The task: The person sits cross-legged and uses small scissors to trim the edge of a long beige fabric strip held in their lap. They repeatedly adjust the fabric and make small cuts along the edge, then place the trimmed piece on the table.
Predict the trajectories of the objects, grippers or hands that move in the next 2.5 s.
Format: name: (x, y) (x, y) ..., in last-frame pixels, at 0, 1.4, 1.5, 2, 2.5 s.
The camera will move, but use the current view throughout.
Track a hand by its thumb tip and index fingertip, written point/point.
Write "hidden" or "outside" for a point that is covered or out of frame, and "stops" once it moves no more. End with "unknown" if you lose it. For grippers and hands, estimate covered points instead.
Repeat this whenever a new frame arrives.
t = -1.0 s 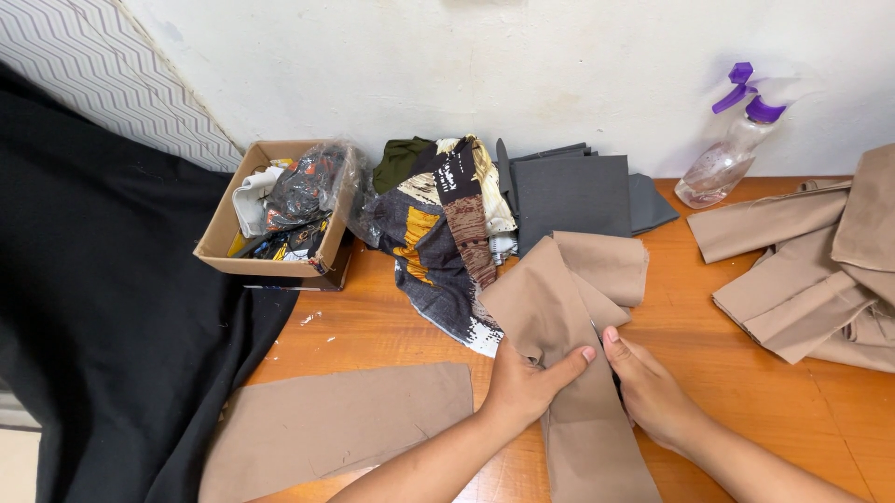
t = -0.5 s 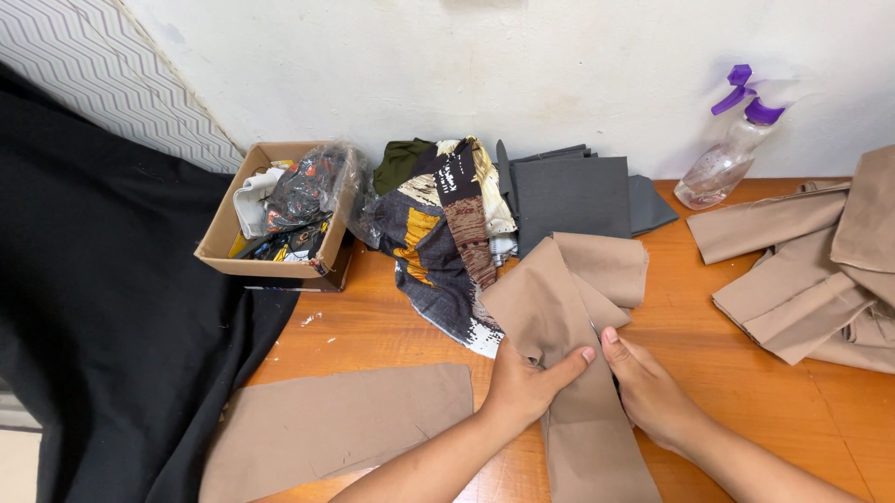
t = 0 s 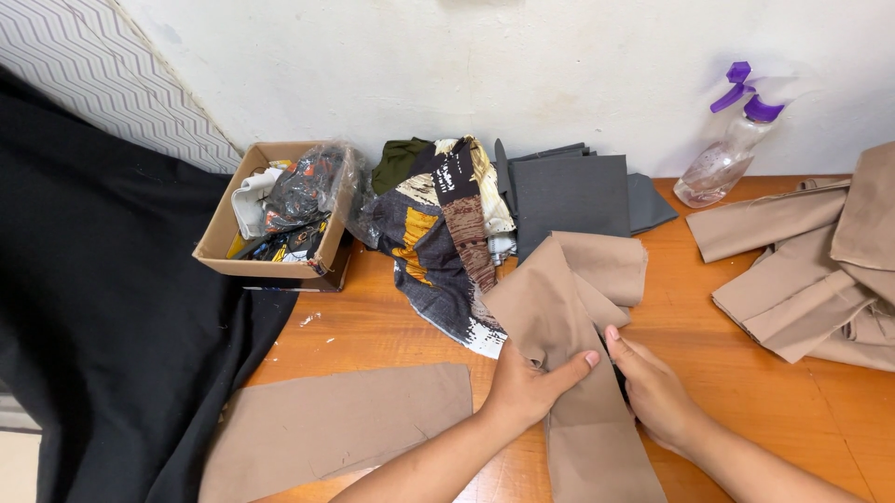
right hand: (611, 326)/(572, 338) (613, 321)/(569, 332) (612, 321)/(567, 330) (613, 322)/(599, 323) (611, 323)/(595, 320)

